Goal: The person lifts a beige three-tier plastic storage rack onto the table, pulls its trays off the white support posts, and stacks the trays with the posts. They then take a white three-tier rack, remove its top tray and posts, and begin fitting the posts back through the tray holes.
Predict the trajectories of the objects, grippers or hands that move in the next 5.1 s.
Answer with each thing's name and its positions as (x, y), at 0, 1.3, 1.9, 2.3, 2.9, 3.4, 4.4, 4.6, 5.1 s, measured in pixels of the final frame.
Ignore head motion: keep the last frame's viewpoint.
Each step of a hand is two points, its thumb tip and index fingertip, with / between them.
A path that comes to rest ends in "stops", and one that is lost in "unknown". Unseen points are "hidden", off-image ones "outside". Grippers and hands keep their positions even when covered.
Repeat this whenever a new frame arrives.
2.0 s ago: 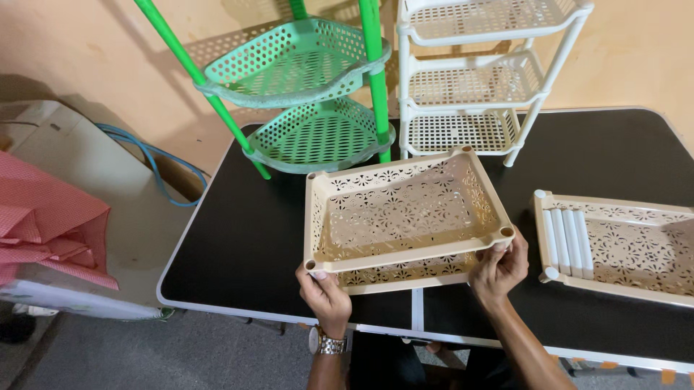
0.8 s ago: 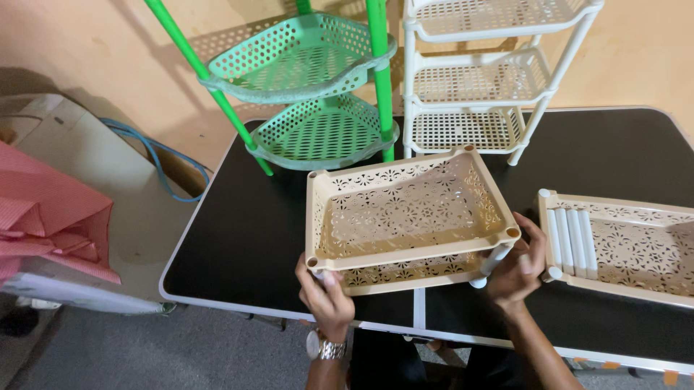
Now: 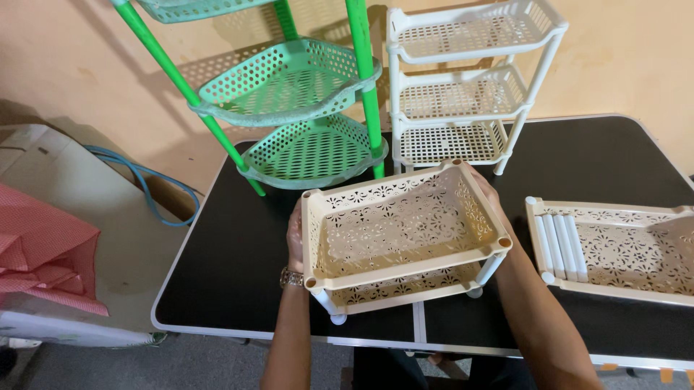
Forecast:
beige perforated tray (upper tier): (399, 225) (402, 223) (401, 225) (400, 228) (397, 218) (392, 217) (390, 195) (389, 190) (427, 190)
left hand: (301, 206)/(315, 192) (305, 202)/(314, 192) (303, 202)/(315, 192) (281, 243)/(298, 227) (306, 239)/(297, 212) (298, 240)/(297, 212) (288, 227)/(288, 196) (284, 219)/(283, 187) (322, 213)/(316, 185)
right hand: (463, 171)/(449, 163) (463, 178)/(453, 164) (470, 178)/(457, 163) (500, 178)/(473, 180) (485, 198)/(463, 173) (470, 176)/(453, 166) (476, 162)/(451, 138) (517, 145)/(480, 147) (543, 158)/(513, 155)

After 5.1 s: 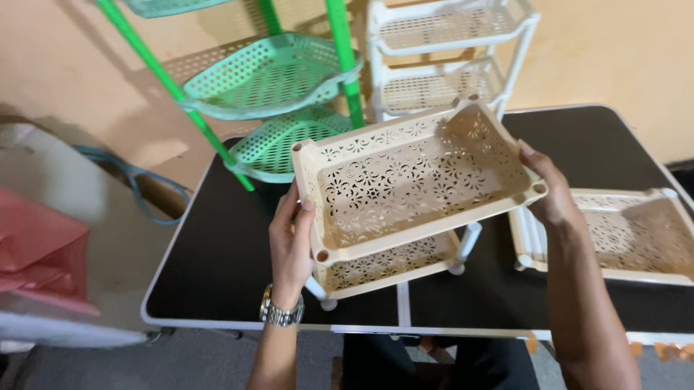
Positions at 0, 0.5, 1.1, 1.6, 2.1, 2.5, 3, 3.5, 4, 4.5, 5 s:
beige perforated tray (upper tier): (412, 180) (617, 197) (603, 229) (603, 230) (608, 230) (616, 234) stops
beige perforated tray (base tier): (388, 266) (388, 266) (388, 266) (388, 266) (388, 266) (388, 266) (388, 266) (388, 266) (383, 244) (363, 249) (361, 251)
white support post 1: (468, 242) (468, 242) (468, 242) (468, 242) (468, 242) (468, 242) (468, 242) (468, 242) (444, 254) (434, 260) (436, 257)
left hand: (308, 203)/(303, 176) (521, 231)/(511, 189) (523, 235)/(517, 219) (522, 241)/(512, 221) (523, 242)/(511, 221) (526, 260)/(499, 229) (507, 284)/(505, 264) (459, 279)/(451, 255) (419, 286)/(420, 277) (424, 287)/(425, 281) (426, 285)/(425, 276)
right hand: (526, 147)/(499, 145) outside outside/(692, 237) outside outside outside outside outside (442, 266)/(437, 239) (430, 252)/(418, 256) (448, 244)/(411, 272)

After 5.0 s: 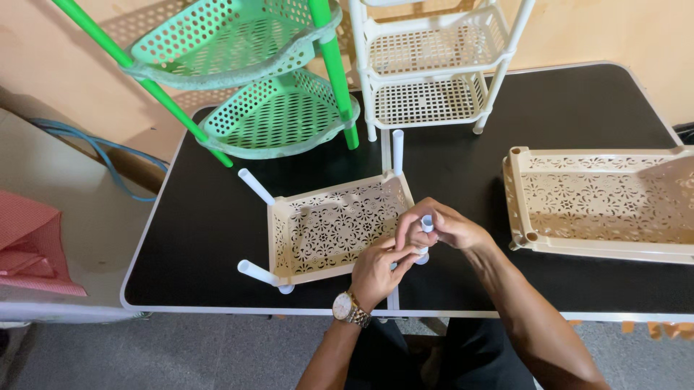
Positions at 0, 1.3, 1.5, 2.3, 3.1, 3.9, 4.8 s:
beige perforated tray (base tier): (340, 229) (349, 230) (347, 228) (357, 233) stops
white support post 1: (426, 230) (554, 183) (534, 200) stops
white support post 2: (398, 152) (398, 152) (398, 152) (411, 153) (414, 157) (419, 152) (542, 200)
left hand: (417, 258)/(416, 248) (423, 252)/(423, 238) (422, 253)/(421, 237) (438, 268)/(432, 250) (421, 250)/(400, 226) stops
right hand: (439, 216)/(400, 246) (549, 167)/(562, 168) (537, 174)/(548, 181) (397, 154)/(413, 139) (394, 148)/(391, 156) (417, 152)/(418, 142) (548, 176)/(558, 185)

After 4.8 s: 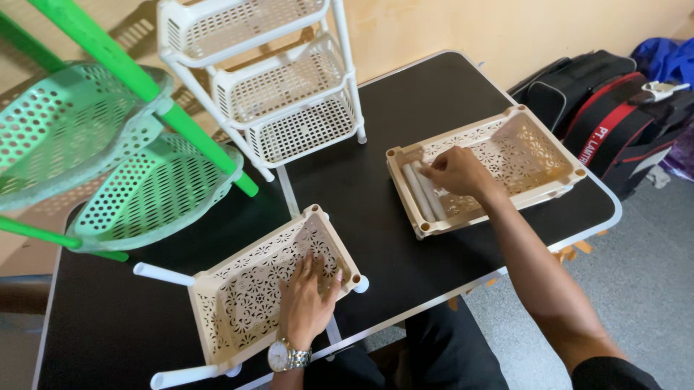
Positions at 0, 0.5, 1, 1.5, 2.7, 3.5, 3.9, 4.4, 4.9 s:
beige perforated tray (base tier): (273, 287) (278, 280) (294, 269) (301, 273) (300, 260) (298, 256) (303, 257) (311, 255) (293, 256)
white support post 3: (184, 376) (184, 376) (184, 376) (193, 385) (238, 348) (368, 202) (446, 179) (434, 192) (433, 196)
left hand: (340, 275)/(319, 256) (354, 283)/(351, 275) (376, 295)/(352, 279) (272, 350)/(233, 341) (286, 333)/(235, 315) (281, 328)/(232, 310) (278, 328)/(237, 310) (281, 325)/(242, 306) (275, 323)/(224, 305)
right hand: (424, 170)/(435, 175) (435, 167)/(436, 169) (358, 219)/(358, 204) (201, 380)/(186, 372) (245, 355)/(235, 342) (358, 186)/(362, 178) (431, 166)/(447, 158) (439, 173)/(436, 170) (284, 226)/(277, 205)

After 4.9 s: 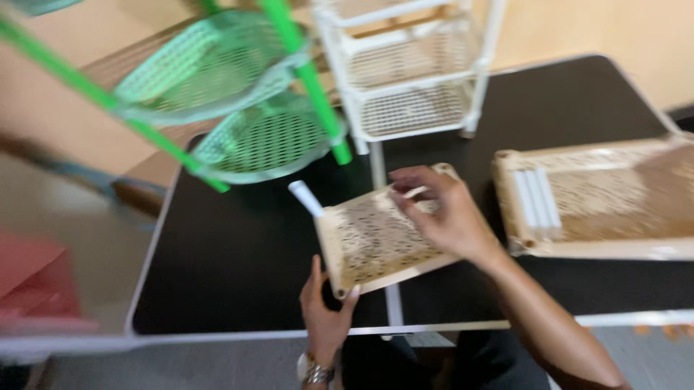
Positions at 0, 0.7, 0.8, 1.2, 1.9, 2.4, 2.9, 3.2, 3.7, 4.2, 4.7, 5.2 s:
beige perforated tray (base tier): (385, 233) (414, 241) (415, 241) (415, 241) (413, 240) (403, 242) (397, 240) (397, 241) (384, 227) (311, 211) (324, 271) (368, 248)
white support post 4: (306, 198) (319, 217) (319, 217) (317, 214) (320, 192) (548, 161) (565, 210) stops
white plastic foot 1: (349, 312) (349, 312) (349, 312) (349, 312) (349, 312) (349, 312) (349, 312) (349, 312) (335, 311) (377, 316) (437, 323) (462, 285)
white plastic foot 2: hidden hidden hidden hidden hidden hidden hidden hidden hidden (383, 201) (419, 204) (440, 190)
white plastic foot 3: (483, 261) (483, 261) (483, 261) (483, 261) (483, 261) (483, 261) (483, 261) (483, 261) (480, 245) (275, 200) (220, 358) (288, 307)
left hand: (354, 288)/(316, 257) (336, 247)/(322, 221) (337, 248)/(321, 222) (338, 248)/(322, 222) (339, 246)/(320, 221) (335, 244)/(318, 218) (335, 246)/(316, 223) (334, 244)/(314, 222) (305, 245)/(300, 231) (361, 249)/(375, 235) (359, 259)/(394, 223) (401, 321)/(405, 313)
right hand: (399, 200)/(397, 179) (312, 195)/(312, 216) (311, 193)/(314, 218) (299, 224)/(307, 193) (317, 198)/(311, 185) (539, 158)/(559, 142) (560, 199)/(579, 190) (579, 199)/(580, 190) (528, 193)/(523, 183) (375, 291)/(385, 255) (404, 334)/(357, 214) (431, 295)/(382, 202)

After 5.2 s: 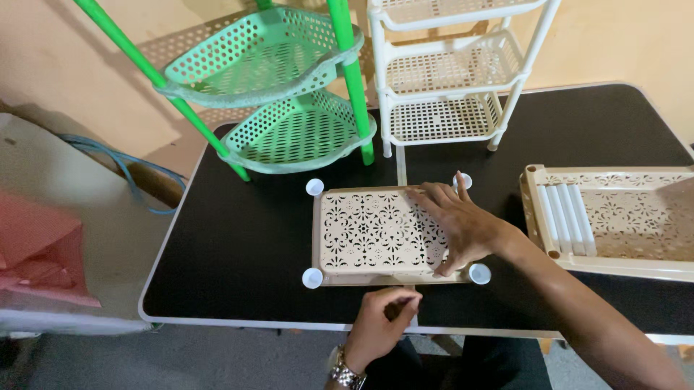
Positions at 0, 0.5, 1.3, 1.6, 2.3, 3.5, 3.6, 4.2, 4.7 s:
white plastic foot 1: (479, 274) (466, 267) (472, 248) (478, 238) stops
white plastic foot 2: (463, 182) (445, 188) (445, 188) (445, 188) (436, 185) (455, 203) stops
white plastic foot 3: (312, 278) (313, 277) (313, 277) (313, 277) (313, 277) (301, 287) (301, 286) (379, 181) (386, 182)
left hand: (415, 306)/(418, 300) (411, 274)/(412, 259) (409, 272)/(410, 258) (407, 273)/(408, 257) (411, 282)/(406, 259) (411, 281)/(407, 266) stops
right hand: (448, 282)/(405, 189) (436, 278)/(399, 197) (472, 257)/(462, 235) (477, 244)/(475, 227) (427, 192)/(440, 183) (298, 295)/(308, 270) (305, 293)/(306, 273) (377, 194)/(382, 178) (319, 198)/(341, 178)

